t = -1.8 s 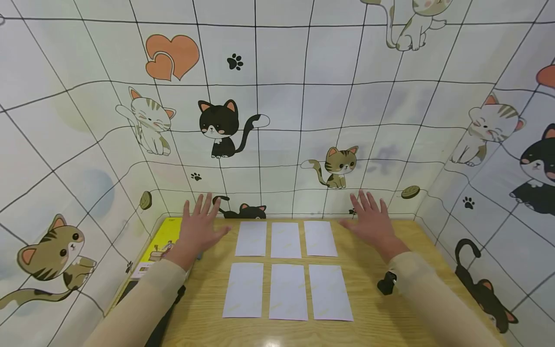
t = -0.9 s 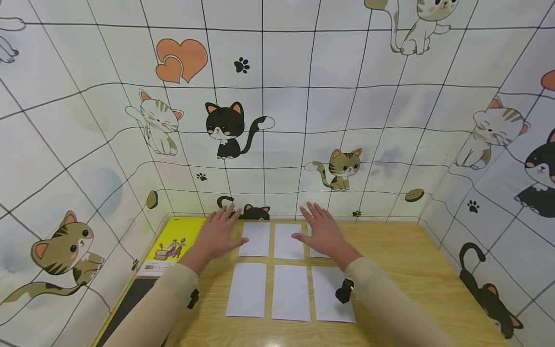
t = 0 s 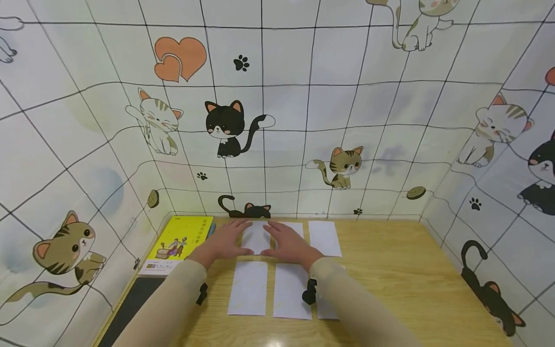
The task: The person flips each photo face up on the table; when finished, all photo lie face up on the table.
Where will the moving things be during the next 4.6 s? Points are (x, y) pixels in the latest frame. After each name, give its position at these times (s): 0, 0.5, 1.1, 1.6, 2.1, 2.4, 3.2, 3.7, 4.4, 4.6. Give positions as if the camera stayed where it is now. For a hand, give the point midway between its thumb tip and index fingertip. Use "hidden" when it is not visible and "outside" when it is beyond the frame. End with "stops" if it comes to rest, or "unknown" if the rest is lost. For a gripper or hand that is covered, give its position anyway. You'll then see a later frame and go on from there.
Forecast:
car photo with white back: (256, 238) (256, 238) (255, 237) (256, 234) (256, 232) (256, 230) (255, 226) (255, 226) (256, 233) (256, 234)
left hand: (256, 238) (257, 242) (256, 246) (256, 247) (254, 246) (252, 244) (254, 228) (253, 222) (254, 216) (254, 216)
right hand: (266, 240) (262, 244) (260, 246) (261, 247) (263, 244) (263, 241) (264, 227) (263, 220) (264, 212) (265, 211)

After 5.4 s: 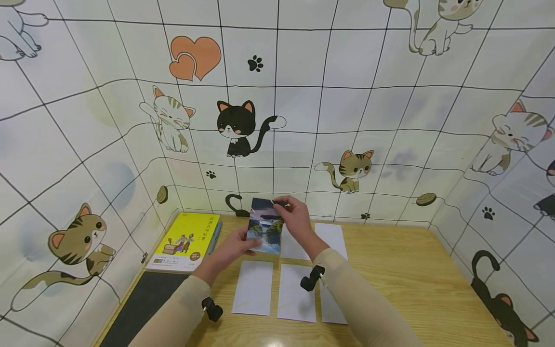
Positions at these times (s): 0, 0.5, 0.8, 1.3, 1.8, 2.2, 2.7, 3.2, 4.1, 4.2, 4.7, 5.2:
left hand: (267, 236) (259, 230) (254, 225) (250, 213) (251, 214) (257, 220) (259, 226) (256, 215) (261, 218) (262, 219) (257, 211) (256, 211)
right hand: (277, 204) (283, 206) (286, 210) (283, 225) (283, 225) (285, 219) (288, 217) (285, 231) (279, 211) stops

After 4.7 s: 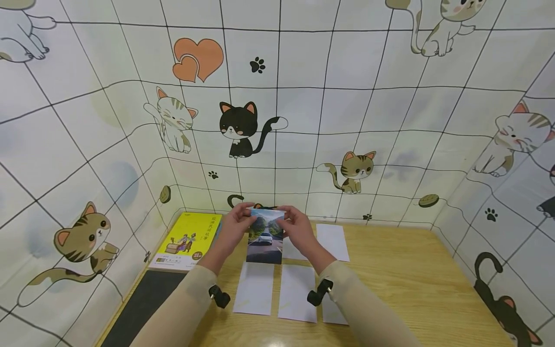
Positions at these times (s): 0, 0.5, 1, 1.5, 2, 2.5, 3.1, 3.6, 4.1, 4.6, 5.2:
left hand: (259, 211) (258, 212) (255, 214) (257, 216) (255, 221) (256, 224) (257, 225) (257, 225) (257, 226) (265, 230) (291, 243)
right hand: (279, 215) (279, 214) (277, 216) (278, 218) (276, 223) (277, 224) (277, 226) (278, 225) (280, 224) (289, 232) (305, 242)

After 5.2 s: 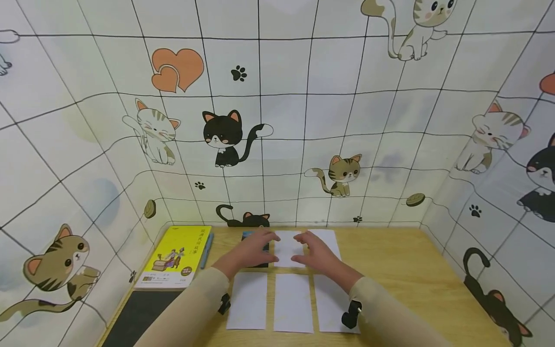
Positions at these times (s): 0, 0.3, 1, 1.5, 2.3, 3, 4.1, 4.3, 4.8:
left hand: (282, 250) (287, 254) (290, 255) (291, 256) (289, 258) stops
right hand: (296, 248) (299, 255) (297, 257) (297, 259) stops

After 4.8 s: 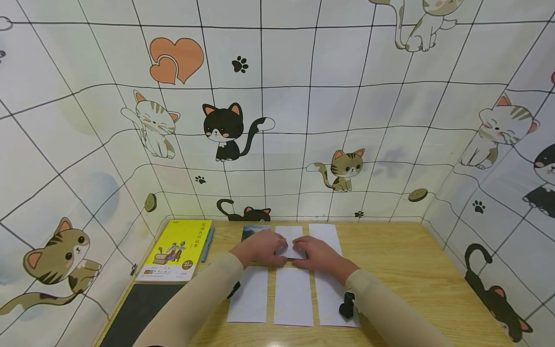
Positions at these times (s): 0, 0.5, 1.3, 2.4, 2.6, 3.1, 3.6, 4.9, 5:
car photo with white back: (290, 242) (290, 241) (291, 238) (293, 233) (293, 235) (291, 238) (293, 241) (294, 229) (294, 227)
left hand: (290, 255) (291, 256) (291, 249) (291, 230) (290, 227) (289, 220) (288, 217) (280, 218) (280, 217)
right hand: (296, 257) (295, 255) (299, 249) (302, 231) (303, 227) (304, 219) (304, 217) (309, 214) (309, 217)

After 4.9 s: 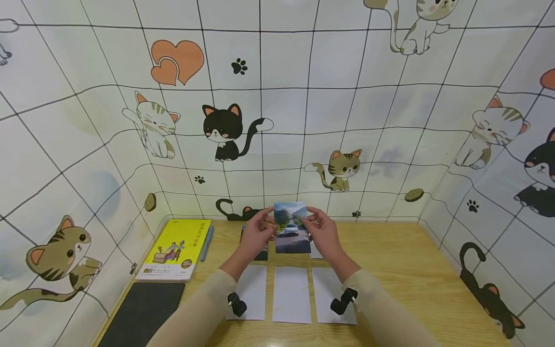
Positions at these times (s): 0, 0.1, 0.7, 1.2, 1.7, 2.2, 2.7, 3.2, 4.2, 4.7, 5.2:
car photo with white back: (292, 228) (292, 227) (292, 228) (291, 231) (291, 236) (290, 238) (290, 239) stops
left hand: (279, 217) (278, 216) (278, 219) (279, 223) (282, 230) (281, 232) (281, 234) (280, 236) (281, 238) (280, 237) (293, 237)
right hand: (307, 214) (307, 216) (309, 222) (308, 226) (308, 231) (305, 234) (306, 235) (305, 237) (305, 238) (305, 239) (318, 239)

